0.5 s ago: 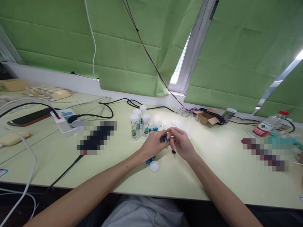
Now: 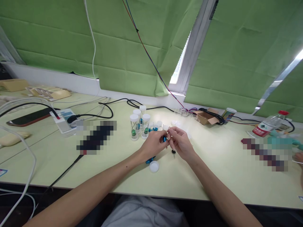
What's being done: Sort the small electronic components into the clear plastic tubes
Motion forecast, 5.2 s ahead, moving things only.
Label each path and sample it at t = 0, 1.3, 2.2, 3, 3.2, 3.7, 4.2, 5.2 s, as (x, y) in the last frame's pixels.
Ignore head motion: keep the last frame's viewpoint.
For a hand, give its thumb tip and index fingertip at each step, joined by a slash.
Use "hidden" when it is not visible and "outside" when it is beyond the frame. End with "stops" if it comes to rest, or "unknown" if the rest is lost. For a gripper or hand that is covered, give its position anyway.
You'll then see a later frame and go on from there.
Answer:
right hand: (170, 128)/(169, 134) (168, 129)/(169, 135) (166, 130)/(168, 136) (166, 130)/(168, 137) (166, 130)/(168, 138) (166, 130)/(168, 138) (165, 131)/(167, 138) (164, 132)/(167, 139)

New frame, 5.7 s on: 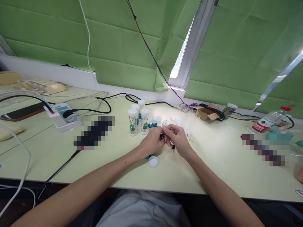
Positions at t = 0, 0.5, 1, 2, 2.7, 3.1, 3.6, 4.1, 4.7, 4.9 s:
right hand: (163, 127)/(166, 134) (162, 128)/(166, 135) (162, 128)/(166, 135) (163, 126)/(167, 135) (167, 123)/(167, 133) (169, 122)/(169, 131) (170, 122)/(167, 126) (169, 122)/(167, 126) (166, 125)/(169, 127) (166, 125)/(170, 129)

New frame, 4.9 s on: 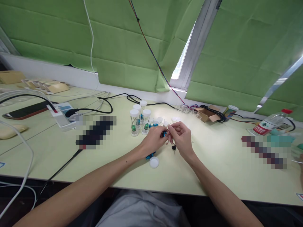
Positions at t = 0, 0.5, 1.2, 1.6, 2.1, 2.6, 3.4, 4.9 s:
left hand: (166, 135)/(168, 140) (168, 133)/(167, 139) (168, 132)/(168, 129) (168, 132)/(167, 126) (169, 131)/(167, 127) (168, 129)/(166, 127) (167, 130)/(167, 127) (167, 131)/(169, 130)

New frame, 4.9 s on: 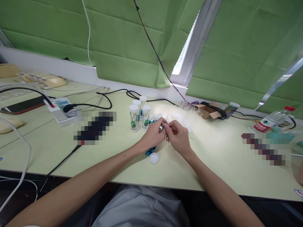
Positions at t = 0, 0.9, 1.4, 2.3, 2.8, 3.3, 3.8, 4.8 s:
left hand: (167, 128)/(169, 127) (171, 124)/(172, 129) (169, 124)/(170, 129) (170, 124)/(169, 130) (170, 124)/(170, 130) (170, 124)/(169, 130) (170, 124)/(169, 129) (167, 121)/(167, 127)
right hand: (165, 126)/(168, 130) (173, 118)/(171, 127) (172, 119)/(172, 128) (171, 120)/(171, 128) (172, 119)/(173, 124) (172, 119)/(176, 127) stops

